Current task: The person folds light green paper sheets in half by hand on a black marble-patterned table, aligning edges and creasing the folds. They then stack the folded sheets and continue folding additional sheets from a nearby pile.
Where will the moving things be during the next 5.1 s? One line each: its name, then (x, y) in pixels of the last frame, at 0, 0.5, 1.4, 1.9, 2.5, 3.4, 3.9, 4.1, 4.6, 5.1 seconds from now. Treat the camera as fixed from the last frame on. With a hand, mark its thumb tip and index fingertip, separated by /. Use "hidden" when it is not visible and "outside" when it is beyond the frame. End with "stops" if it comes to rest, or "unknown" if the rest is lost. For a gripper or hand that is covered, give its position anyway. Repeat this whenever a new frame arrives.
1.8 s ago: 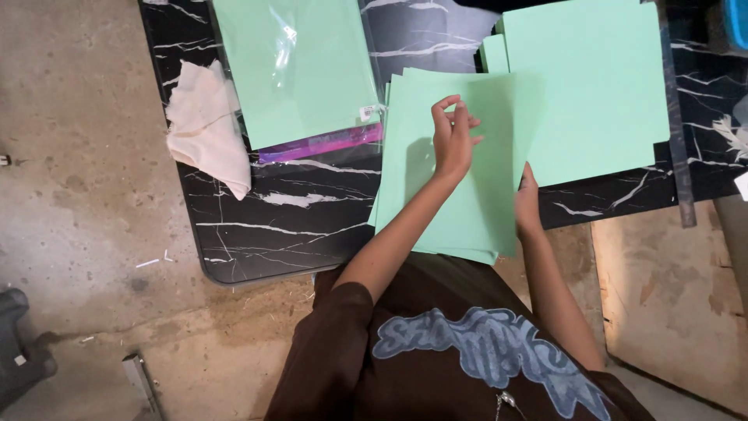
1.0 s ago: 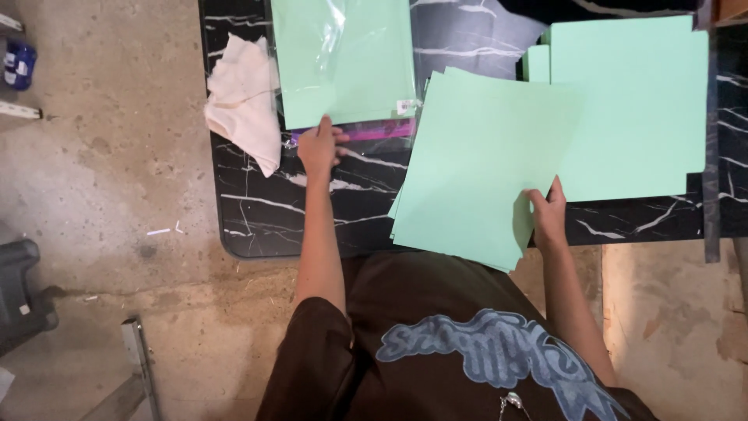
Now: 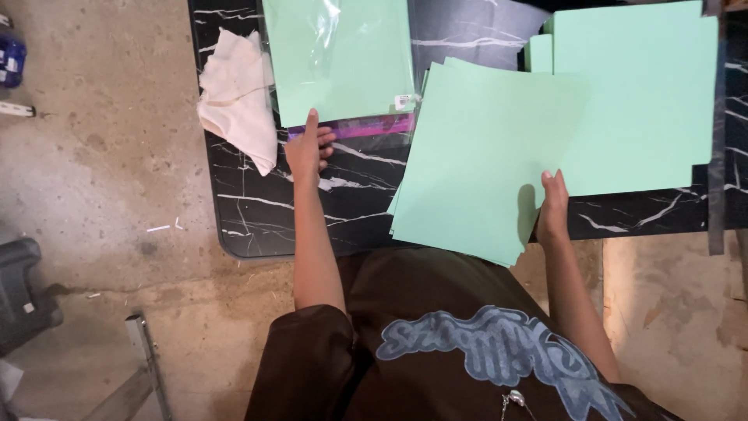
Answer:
light green paper sheet: (341, 58) (337, 70) (484, 141) (473, 154) (497, 164) (505, 164) stops
light green paper sheet: hidden hidden (341, 56) (341, 56) (341, 56) (343, 60) (338, 64) (343, 65) (325, 126) (410, 105)
left hand: (313, 113)/(327, 131) (312, 146)/(322, 153) (525, 261)/(499, 267) (497, 246)/(488, 239) (476, 220)/(484, 174) (358, 131)/(323, 97) (345, 163)/(316, 143) (317, 125)/(291, 127) (249, 184)/(253, 187) (477, 197)/(481, 189)
right hand: (545, 171)/(538, 163) (544, 173)/(539, 163) (537, 179)/(532, 164) (551, 173)/(556, 167) (531, 176)/(534, 168) (520, 182)/(532, 172) stops

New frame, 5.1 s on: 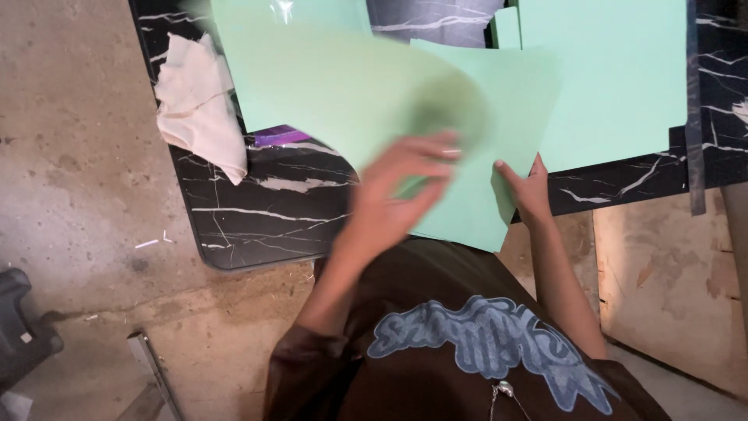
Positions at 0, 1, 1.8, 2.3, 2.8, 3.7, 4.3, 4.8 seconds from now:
light green paper sheet: (351, 94) (462, 145) (468, 144) (468, 144) (468, 144) hidden hidden hidden
light green paper sheet: hidden (300, 61) (298, 61) (303, 64) (290, 151) (445, 133) (464, 142) (466, 151)
left hand: (447, 181)/(448, 172) (478, 248)/(482, 228) (292, 104)/(308, 138) (294, 120)/(307, 132) (230, 220)/(233, 206) (463, 206)/(465, 201) (458, 229)/(451, 228) (281, 116)/(309, 124)
right hand: (499, 162)/(512, 149) (499, 160)/(513, 147) (513, 153)/(514, 146) (511, 153)/(512, 147) (510, 152)/(511, 144) (528, 147)/(509, 166) (507, 159)/(513, 148) (512, 159)/(514, 147)

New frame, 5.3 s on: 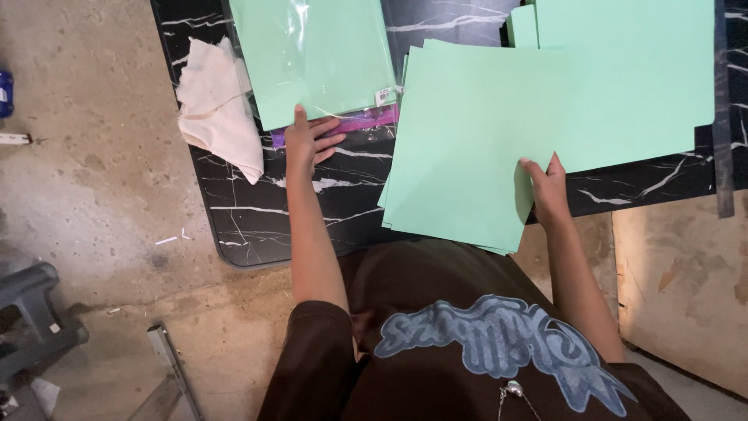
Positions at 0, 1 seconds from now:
light green paper sheet: (313, 56) (311, 135)
left hand: (295, 104)/(331, 119) (276, 218)/(286, 237)

